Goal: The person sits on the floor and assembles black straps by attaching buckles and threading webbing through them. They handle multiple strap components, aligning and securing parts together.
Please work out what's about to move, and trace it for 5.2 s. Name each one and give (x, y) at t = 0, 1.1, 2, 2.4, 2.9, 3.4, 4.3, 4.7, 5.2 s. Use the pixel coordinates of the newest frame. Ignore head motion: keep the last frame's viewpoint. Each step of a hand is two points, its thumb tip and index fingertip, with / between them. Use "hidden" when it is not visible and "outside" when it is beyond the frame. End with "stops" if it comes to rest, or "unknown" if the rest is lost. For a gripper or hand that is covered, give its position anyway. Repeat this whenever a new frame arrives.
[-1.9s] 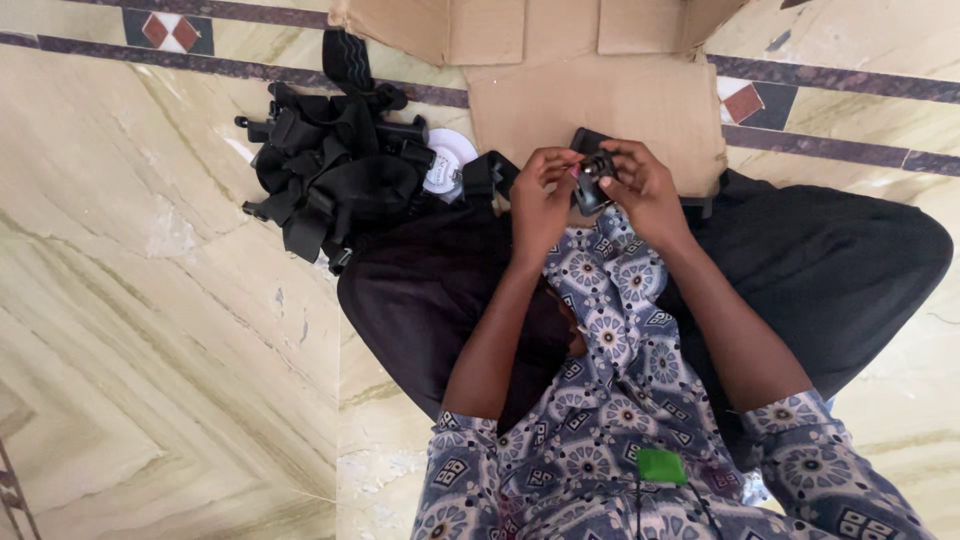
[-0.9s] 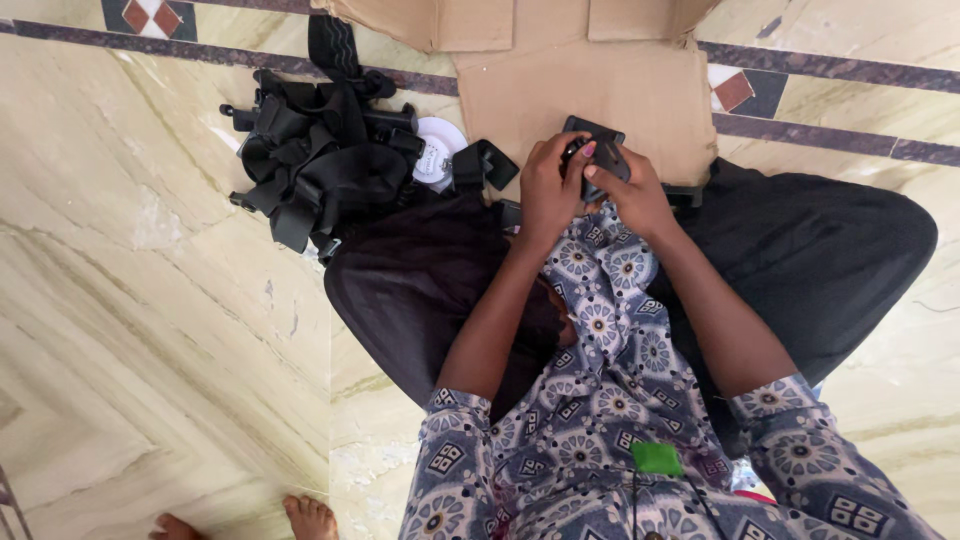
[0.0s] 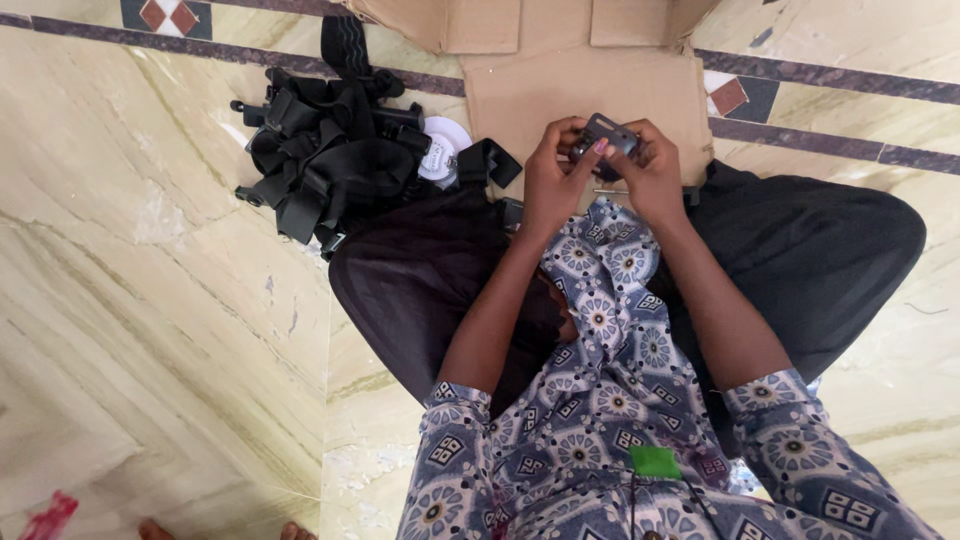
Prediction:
black plastic mounting plate: (606, 144) (572, 152) (528, 137) (572, 139) (547, 131) (585, 133) (572, 139) (572, 139) (594, 129)
left hand: (600, 148)/(584, 126) (550, 138)/(584, 109) (478, 128)/(523, 88) (548, 128)/(592, 95) (522, 122)/(551, 85) (562, 118)/(602, 90) (543, 108)/(588, 104) (541, 114)/(591, 105) (569, 115)/(603, 110)
right hand: (608, 146)/(613, 138) (561, 194)/(564, 125) (541, 215)/(534, 164) (555, 183)/(589, 110) (539, 216)/(560, 133) (598, 144)/(606, 119) (584, 141)/(577, 124) (597, 123)/(583, 117) (602, 132)/(604, 109)

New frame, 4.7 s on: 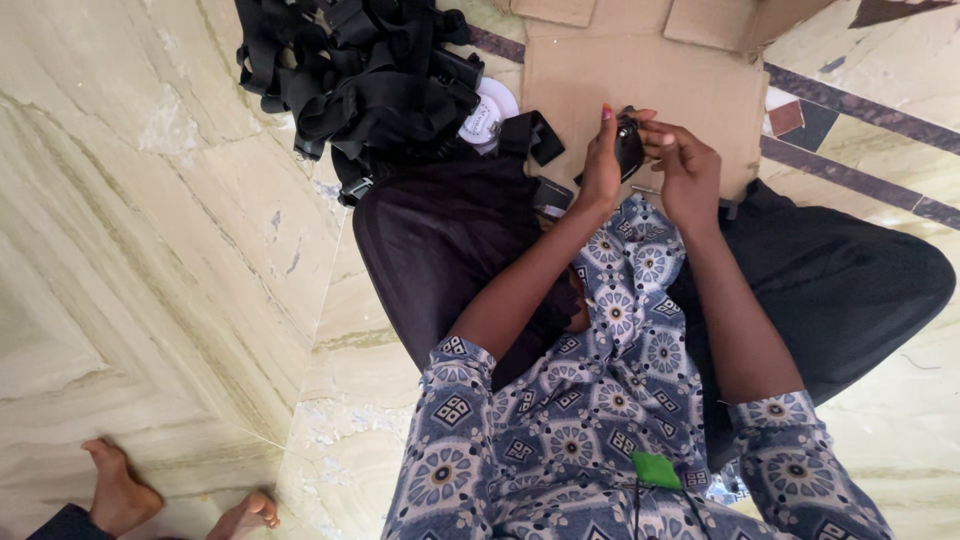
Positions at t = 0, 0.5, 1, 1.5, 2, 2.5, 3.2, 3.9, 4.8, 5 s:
black plastic mounting plate: (629, 144) (651, 138) (663, 132) (647, 136) (642, 134) (639, 131) (655, 132) (649, 136) (675, 133) (671, 133)
left hand: (602, 112)/(652, 114) (627, 120)/(659, 123) (650, 134)/(643, 116) (647, 136)/(634, 121) (641, 133)/(633, 122) (641, 129)/(638, 126) (652, 134)/(638, 113) (649, 135)/(635, 116) (654, 145)/(651, 116) (650, 139)/(647, 116)
right hand: (661, 132)/(647, 123) (663, 143)/(674, 119) (686, 129)/(691, 118) (657, 144)/(677, 128) (653, 148)/(666, 131) (650, 150)/(666, 129) (669, 139)/(683, 124) (665, 142)/(677, 122) (690, 135)/(710, 127) (687, 135)/(707, 128)

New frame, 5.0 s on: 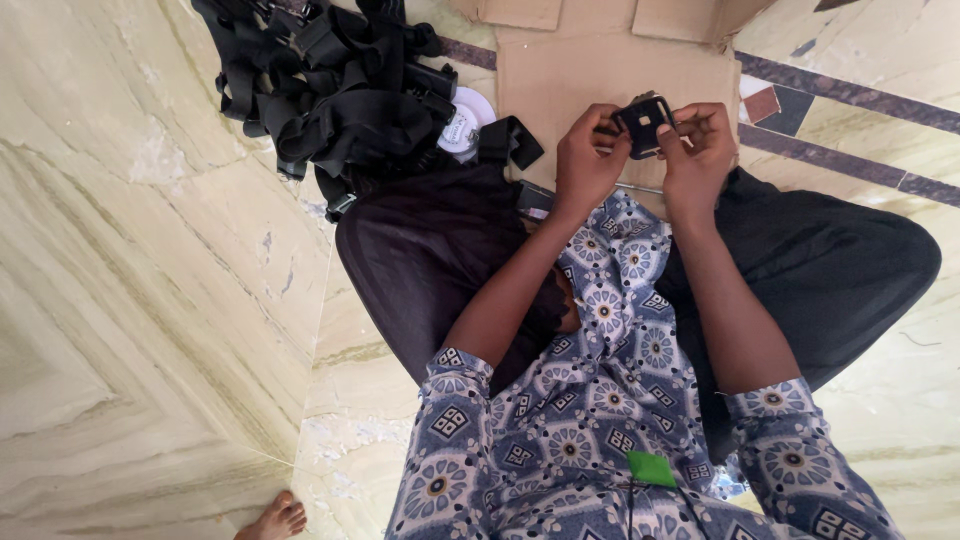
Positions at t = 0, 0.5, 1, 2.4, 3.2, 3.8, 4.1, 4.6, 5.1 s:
black plastic mounting plate: (646, 126) (645, 126) (643, 121) (626, 111) (637, 125) (635, 128) (623, 125) (600, 115) (592, 112)
black-handled screwdriver: (655, 192) (655, 192) (655, 192) (655, 192) (655, 192) (655, 192) (655, 192) (667, 189) (692, 121)
left hand: (626, 134)/(621, 112) (619, 122)/(618, 108) (617, 116)/(615, 87) (644, 124)/(604, 79) (634, 140)/(634, 107) (634, 138)/(633, 115) (630, 128)/(622, 110) (609, 113)/(599, 92) (585, 111)/(569, 84)
right hand: (662, 127)/(680, 119) (659, 131)/(679, 121) (660, 123)/(674, 119) (641, 128)/(636, 110) (635, 129)/(662, 112) (636, 132)/(653, 117) (638, 131)/(648, 107) (646, 195)/(637, 183) (662, 127)/(669, 120)

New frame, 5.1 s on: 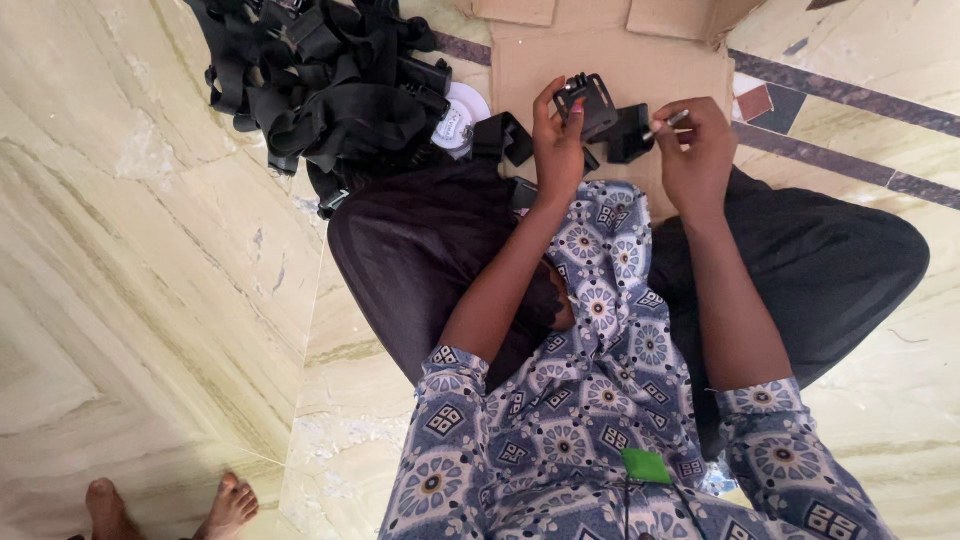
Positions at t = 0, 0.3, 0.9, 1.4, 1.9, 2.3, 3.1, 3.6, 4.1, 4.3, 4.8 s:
black plastic mounting plate: (586, 108) (581, 106) (601, 104) (619, 106) (625, 113) stops
black-handled screwdriver: (687, 117) (701, 111) (631, 169) (637, 161) (635, 164) (630, 160) stops
left hand: (579, 107)/(563, 80) (580, 106)/(555, 90) (599, 110)/(579, 82) (607, 109)/(600, 91) (615, 115)/(604, 81) (619, 119)/(612, 76) (629, 122)/(624, 77) (624, 118)/(595, 57) (623, 122)/(607, 70) stops
right hand: (656, 124)/(663, 116) (673, 116)/(692, 105) (620, 146)/(621, 139) (625, 145)/(631, 132) (626, 142)/(636, 132) (623, 149)/(631, 135) (621, 158)/(626, 133) (638, 131)/(629, 132) (637, 134)/(628, 136) (634, 134)/(628, 127) (640, 129)/(630, 135)

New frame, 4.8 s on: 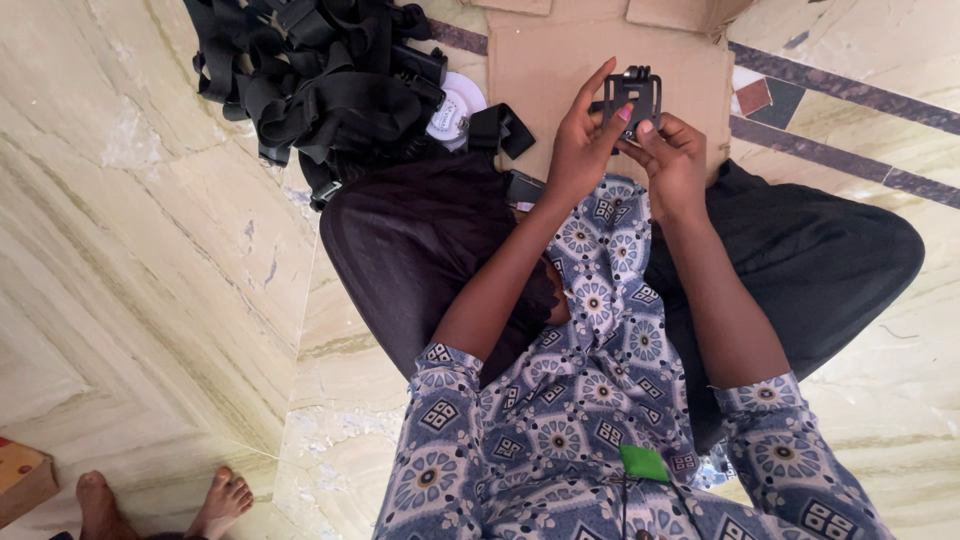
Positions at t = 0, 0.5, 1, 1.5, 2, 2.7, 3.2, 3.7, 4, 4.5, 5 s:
black plastic mounting plate: (631, 102) (634, 102) (622, 92) (588, 83) (598, 93) (572, 85) (563, 82) (557, 78) (559, 79) (597, 80) (619, 88)
black-handled screwdriver: (634, 145) (634, 144) (625, 135) (600, 145) (603, 146) (604, 155) (602, 140) (614, 125) (602, 151) (624, 133) (627, 154)
left hand: (628, 110)/(609, 58) (627, 109)/(610, 55) (611, 101)/(594, 57) (575, 92)/(560, 67) (579, 100)/(563, 84) (545, 83)/(557, 58) (533, 76)/(548, 55) (534, 78)/(531, 62) (534, 75)/(542, 57) (578, 79)/(566, 49) (621, 105)/(603, 54)
right hand: (643, 119)/(633, 126) (639, 118)/(631, 126) (645, 110)/(629, 108) (607, 164)/(614, 134) (588, 171)/(609, 132) (606, 143)/(594, 156) (595, 144)/(602, 139) (615, 134)/(642, 117) (607, 150)/(595, 147) (609, 136)/(608, 134) (623, 127)/(626, 129)

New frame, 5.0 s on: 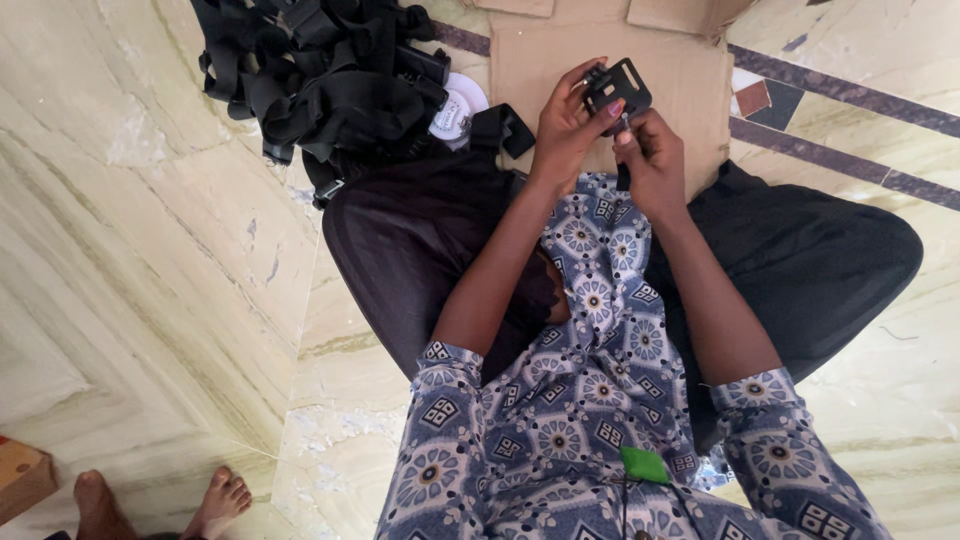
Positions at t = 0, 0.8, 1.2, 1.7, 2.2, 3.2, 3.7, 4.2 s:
black plastic mounting plate: (617, 93) (581, 66) (601, 82) (615, 92) (616, 102) (575, 159) stops
black-handled screwdriver: (624, 158) (649, 181) (626, 164) (644, 160) (656, 148) (618, 158) (624, 166) (621, 168)
left hand: (618, 109)/(601, 60) (586, 80)/(568, 26) (609, 93)/(596, 40) (625, 110)/(619, 58) (629, 117)/(623, 65) (501, 97)/(484, 40) (422, 82)/(428, 78) (455, 85)/(452, 77)
right hand: (621, 131)/(623, 133) (645, 141)/(628, 170) (608, 139)/(606, 153) (625, 125)/(626, 131) (629, 129)/(631, 128) (598, 166)/(612, 170) (603, 175)/(615, 166) (603, 175)/(616, 162)

